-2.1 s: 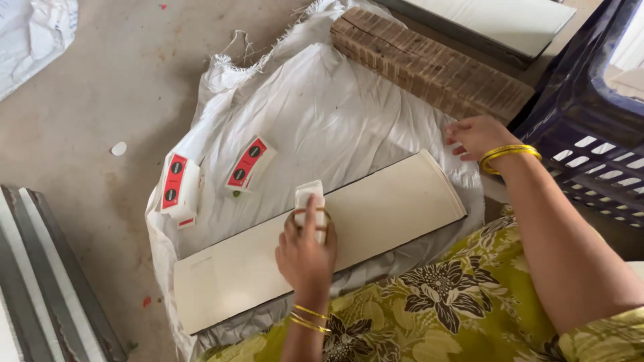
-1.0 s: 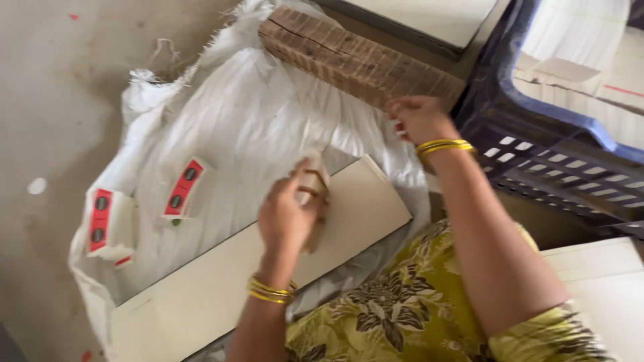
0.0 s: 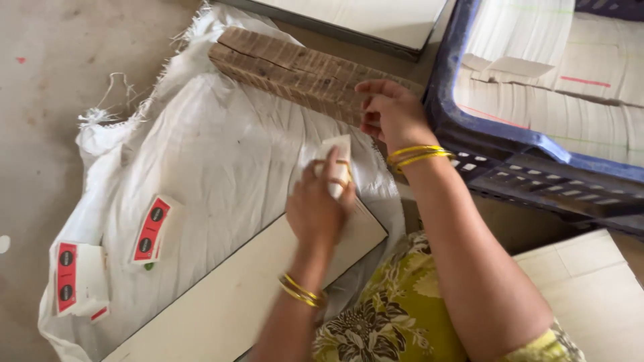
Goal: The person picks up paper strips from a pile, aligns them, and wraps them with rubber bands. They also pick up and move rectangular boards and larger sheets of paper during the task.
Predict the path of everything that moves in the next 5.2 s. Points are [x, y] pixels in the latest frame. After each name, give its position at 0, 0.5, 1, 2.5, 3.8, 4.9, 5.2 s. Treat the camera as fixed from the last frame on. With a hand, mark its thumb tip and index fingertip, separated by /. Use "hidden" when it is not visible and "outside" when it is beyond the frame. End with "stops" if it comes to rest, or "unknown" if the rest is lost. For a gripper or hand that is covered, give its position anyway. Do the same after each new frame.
rubber-banded bundle of paper strips: [335, 169] [326, 161] [382, 211] [219, 190] [229, 188] stops
long cream board-like paper stack with dark sides: [241, 297] [241, 297] [241, 297] [241, 297] [276, 271] [262, 279] [247, 284]
thin bunch of red-printed paper strips: hidden hidden hidden hidden hidden [115, 280] outside
left hand: [347, 182]/[331, 143] [348, 190]/[324, 155] [379, 236]/[373, 198] [279, 173]/[257, 155] outside [110, 296]/[96, 287] outside
right hand: [369, 105]/[358, 92] [377, 86]/[370, 96] [376, 89]/[370, 98] [345, 118]/[336, 122] [379, 172]/[393, 162] [363, 190]/[374, 187] [323, 222]/[324, 201]

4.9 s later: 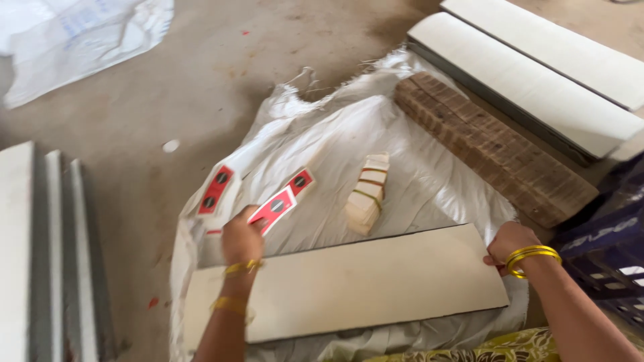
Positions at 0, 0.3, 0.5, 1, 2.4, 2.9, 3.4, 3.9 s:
thin bunch of red-printed paper strips: [272, 211] outside outside outside outside [472, 270] [514, 257] [500, 255]
left hand: [263, 221]/[258, 208] outside outside outside outside [389, 274]/[375, 230] [498, 245]/[476, 191] [496, 246]/[472, 192]
right hand: [488, 258]/[501, 261] [473, 260]/[469, 245] outside outside outside [474, 258]/[477, 252] [521, 241]/[524, 238] [507, 245]/[509, 241]

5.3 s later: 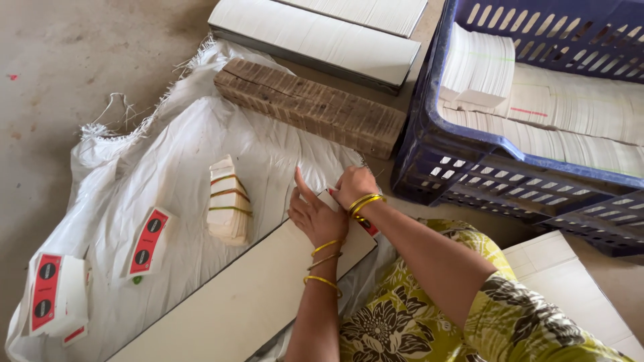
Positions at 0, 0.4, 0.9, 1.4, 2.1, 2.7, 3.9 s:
thin bunch of red-printed paper strips: [354, 213] [344, 200] [352, 209] [341, 211] [340, 211] [336, 207] hidden
left hand: [339, 194]/[294, 172] [337, 191]/[294, 172] [343, 198]/[294, 175] [348, 215]/[292, 186] [349, 217]/[291, 191] [347, 218]/[291, 192] [344, 222]/[300, 193]
right hand: [331, 192]/[340, 188] [355, 200]/[364, 195] [368, 210]/[373, 206] [359, 217]/[361, 211] [361, 220]/[360, 218] [336, 196]/[344, 196] [334, 206]/[348, 205]

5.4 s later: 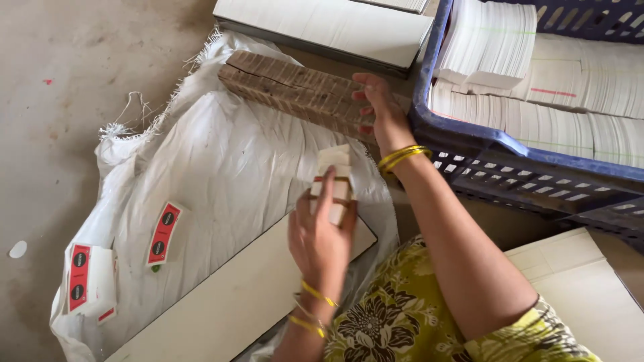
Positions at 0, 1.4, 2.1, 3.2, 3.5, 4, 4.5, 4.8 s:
rubber-banded bundle of paper strips: [332, 186] outside outside outside outside outside outside outside
left hand: [357, 211]/[340, 177] outside outside outside outside outside outside outside
right hand: [368, 91]/[356, 80] outside outside outside outside outside outside outside

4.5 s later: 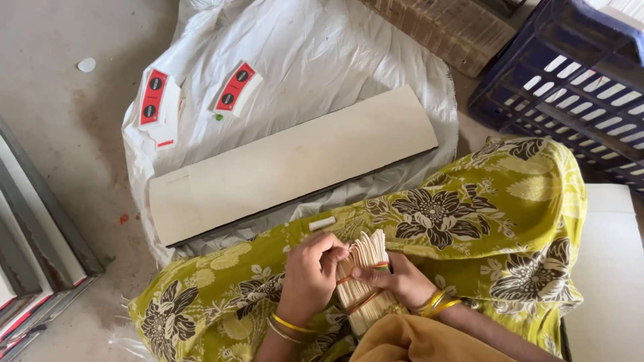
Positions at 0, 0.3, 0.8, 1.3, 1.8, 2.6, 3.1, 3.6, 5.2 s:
rubber-banded bundle of paper strips: [364, 280] [371, 288] [372, 278] [306, 236] [297, 232] [267, 228] [269, 215] [276, 228] [276, 228]
left hand: [342, 245]/[341, 249] [356, 237]/[358, 234] [331, 232]/[318, 209] [299, 226]/[278, 204] [288, 221]/[263, 206] [251, 219]/[228, 224] [306, 241]/[270, 197] [356, 309]/[357, 300] [384, 306]/[393, 299]
right hand: [360, 271]/[353, 265] [365, 271]/[358, 266] [368, 260]/[364, 245] [410, 335]/[382, 306] [406, 243]/[389, 213] outside/[400, 360] [579, 134]/[541, 106] outside [546, 289]/[518, 278]

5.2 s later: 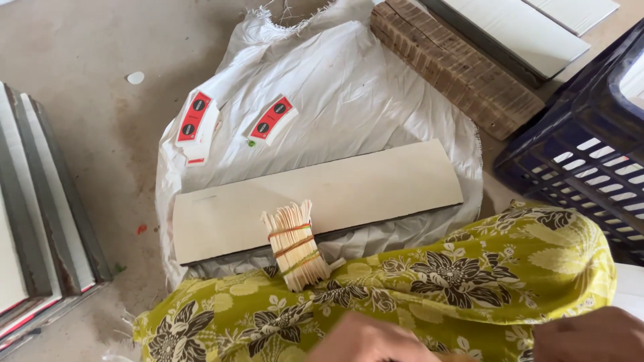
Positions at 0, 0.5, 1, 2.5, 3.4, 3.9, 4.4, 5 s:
rubber-banded bundle of paper strips: [295, 245] [295, 245] [295, 245] [328, 132] stops
long cream board-like paper stack with dark sides: [317, 201] [317, 201] [317, 201] [314, 204] [330, 195] [331, 185] [321, 181] [354, 203]
left hand: [411, 354]/[421, 349] [342, 322]/[348, 308] [258, 227]/[262, 212] [301, 148]/[298, 128] [206, 224]/[189, 228] [206, 237]/[169, 223] [189, 230]/[153, 218] [211, 231]/[197, 228]

